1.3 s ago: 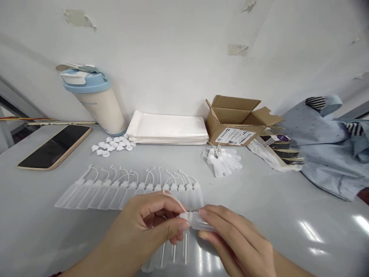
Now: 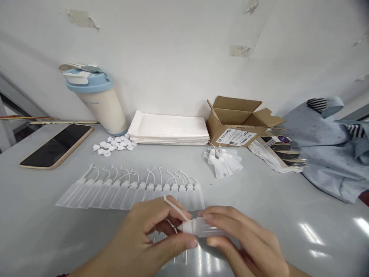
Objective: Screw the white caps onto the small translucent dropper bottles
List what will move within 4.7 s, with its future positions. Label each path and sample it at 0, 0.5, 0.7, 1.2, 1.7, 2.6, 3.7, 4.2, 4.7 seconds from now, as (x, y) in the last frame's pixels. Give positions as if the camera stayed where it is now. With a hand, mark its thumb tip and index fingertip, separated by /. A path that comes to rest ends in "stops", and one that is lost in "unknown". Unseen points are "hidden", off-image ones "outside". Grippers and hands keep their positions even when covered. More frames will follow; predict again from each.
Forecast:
small translucent dropper bottle: (208, 227) (209, 230) (211, 226) (207, 231) (210, 226) (213, 235) (216, 244) (211, 237) (213, 207)
white needle-tip cap: (187, 227) (189, 228) (189, 227) (191, 231) (190, 227) (192, 235) (193, 245) (194, 224) (196, 207)
left hand: (193, 237)/(192, 230) (193, 237)/(191, 240) (193, 237)/(195, 230) (199, 229)/(188, 253) (189, 236)/(194, 236) (191, 245)/(192, 245) (187, 252)/(185, 259) unknown
right hand: (213, 236)/(205, 223) (213, 243)/(206, 223) (216, 234)/(206, 218) (218, 240)/(209, 237) (214, 232)/(202, 224) (217, 243)/(207, 230) (221, 262)/(206, 235) (211, 230)/(205, 249) (215, 204)/(202, 200)

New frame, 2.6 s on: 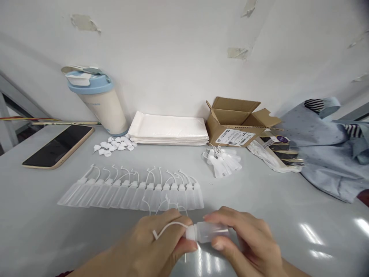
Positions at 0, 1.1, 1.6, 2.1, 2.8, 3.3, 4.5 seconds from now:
small translucent dropper bottle: (211, 232) (214, 241) (209, 234) (211, 205) (228, 157) (228, 163) hidden
small translucent dropper bottle: (183, 245) (183, 245) (183, 245) (183, 245) (183, 245) (183, 245) (201, 234)
white needle-tip cap: (191, 232) (192, 241) (193, 221) (195, 206) (220, 150) (220, 156) hidden
left hand: (190, 242)/(191, 242) (186, 248)/(184, 256) unknown
right hand: (215, 239)/(205, 227) (218, 257)/(204, 232) (210, 227)/(204, 246) (213, 202)/(201, 199) (234, 164)/(232, 155) (232, 165)/(231, 161) (195, 234)/(213, 246)

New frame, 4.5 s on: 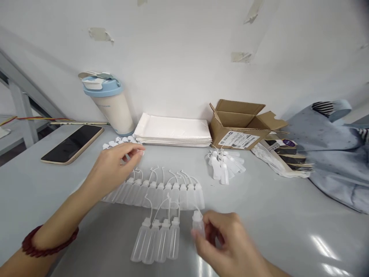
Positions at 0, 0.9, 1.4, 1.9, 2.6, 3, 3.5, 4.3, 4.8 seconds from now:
small translucent dropper bottle: (199, 230) (194, 231) (197, 228) (196, 229) (195, 246) (195, 251) (201, 255) (207, 229) (210, 226)
white needle-tip cap: (137, 152) (189, 206) (186, 208) (187, 213) (188, 224) (187, 228) (185, 235) (189, 224) (191, 225)
left hand: (141, 153)/(143, 154) (186, 210)/(194, 210) (189, 209)/(191, 206) (193, 222)/(187, 208) (194, 234)/(194, 225) (191, 233)/(194, 220) (188, 236)/(185, 238) (192, 217)/(175, 248) (188, 232)/(186, 237)
right hand: (195, 233)/(211, 245) (188, 241)/(183, 234) (191, 239)/(187, 230) (189, 241)/(187, 233) (196, 243)/(183, 256) (195, 249)/(181, 258) (199, 241)/(184, 270) (198, 242)/(197, 218) (201, 233)/(197, 239)

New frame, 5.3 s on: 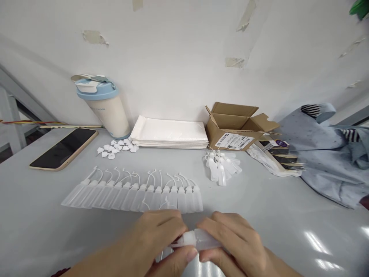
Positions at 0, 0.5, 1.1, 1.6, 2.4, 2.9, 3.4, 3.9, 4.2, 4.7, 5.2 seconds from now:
small translucent dropper bottle: (208, 239) (205, 234) (203, 230) (203, 231) (228, 169) (221, 176) stops
small translucent dropper bottle: (172, 247) (172, 247) (172, 247) (172, 247) (172, 247) (172, 247) (172, 247) (179, 243) (185, 240) (187, 238) (193, 227)
white needle-tip cap: (189, 239) (190, 239) (186, 231) (187, 231) (219, 160) hidden hidden hidden hidden hidden hidden
white needle-tip cap: hidden hidden hidden hidden hidden hidden hidden hidden hidden (118, 152) (183, 207)
left hand: (188, 248)/(178, 257) (187, 245)/(181, 256) (190, 233)/(165, 261) (192, 231)/(181, 262) (115, 151)/(112, 153) (114, 152)/(113, 154) (114, 163)/(112, 156) (114, 152)/(110, 156) (112, 150)/(109, 158) (122, 154)/(123, 151) (186, 207)/(182, 205)
right hand: (207, 256)/(199, 236) (198, 234)/(198, 245) (202, 231)/(201, 245) (201, 220)/(203, 251) (230, 171)/(229, 165) (220, 188)/(219, 178) (176, 272)/(173, 249) (175, 265)/(180, 255) (179, 262)/(184, 258) (197, 244)/(189, 261) (201, 238)/(191, 252)

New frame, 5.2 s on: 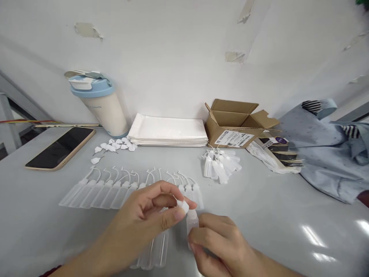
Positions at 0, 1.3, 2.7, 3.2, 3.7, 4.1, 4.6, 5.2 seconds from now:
small translucent dropper bottle: (193, 227) (195, 230) (202, 217) (203, 220) (201, 220) (206, 226) (204, 232) (200, 227)
white needle-tip cap: (183, 206) (186, 219) (184, 212) (186, 220) (186, 222) (189, 229) (186, 235) (187, 232)
left hand: (186, 206)/(182, 205) (186, 219)/(188, 217) (185, 213)/(187, 214) (185, 224)/(187, 228) (186, 219)/(188, 230) (179, 230)/(180, 243) (188, 241)/(168, 257) (188, 236)/(175, 249)
right hand: (202, 236)/(191, 251) (205, 237)/(196, 254) (203, 228)/(199, 214) (207, 217)/(196, 221) (209, 225)/(195, 213) (216, 239)/(201, 217) (212, 240)/(196, 222) (200, 214)/(196, 240)

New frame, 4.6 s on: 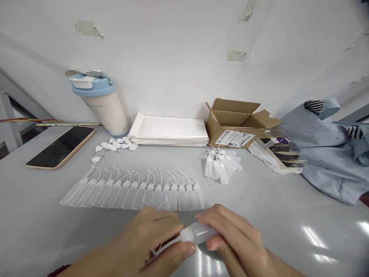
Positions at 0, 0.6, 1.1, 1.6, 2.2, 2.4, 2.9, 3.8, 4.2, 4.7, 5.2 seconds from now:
small translucent dropper bottle: (205, 232) (201, 227) (236, 160) (232, 165) stops
small translucent dropper bottle: (162, 248) (162, 248) (162, 248) (162, 248) (162, 248) (162, 248) (180, 241) (203, 228) (201, 224) (205, 224) (204, 225)
white needle-tip cap: (186, 235) (187, 232) (227, 154) (223, 159) hidden hidden hidden hidden hidden hidden hidden
white needle-tip cap: (95, 159) (95, 159) (96, 158) (97, 157) (133, 161) (133, 160) (136, 160) (187, 213) (189, 215) (192, 213) (189, 215)
left hand: (189, 241)/(169, 257) (188, 236)/(175, 249) (127, 160)/(128, 161) (100, 154)/(95, 158) (141, 161)/(139, 155) (140, 161)/(139, 156) (144, 161)/(143, 156) (188, 214)/(185, 212) (189, 221)/(184, 219) (188, 219)/(187, 221) (186, 223)/(175, 221)
right hand: (214, 241)/(197, 222) (200, 215)/(197, 241) (240, 166)/(238, 155) (230, 167)/(237, 159) outside/(161, 255) (165, 271)/(164, 256) (174, 245)/(185, 247) (198, 228)/(202, 230) (199, 228)/(198, 227) (196, 234)/(197, 221) (194, 232)/(195, 228)

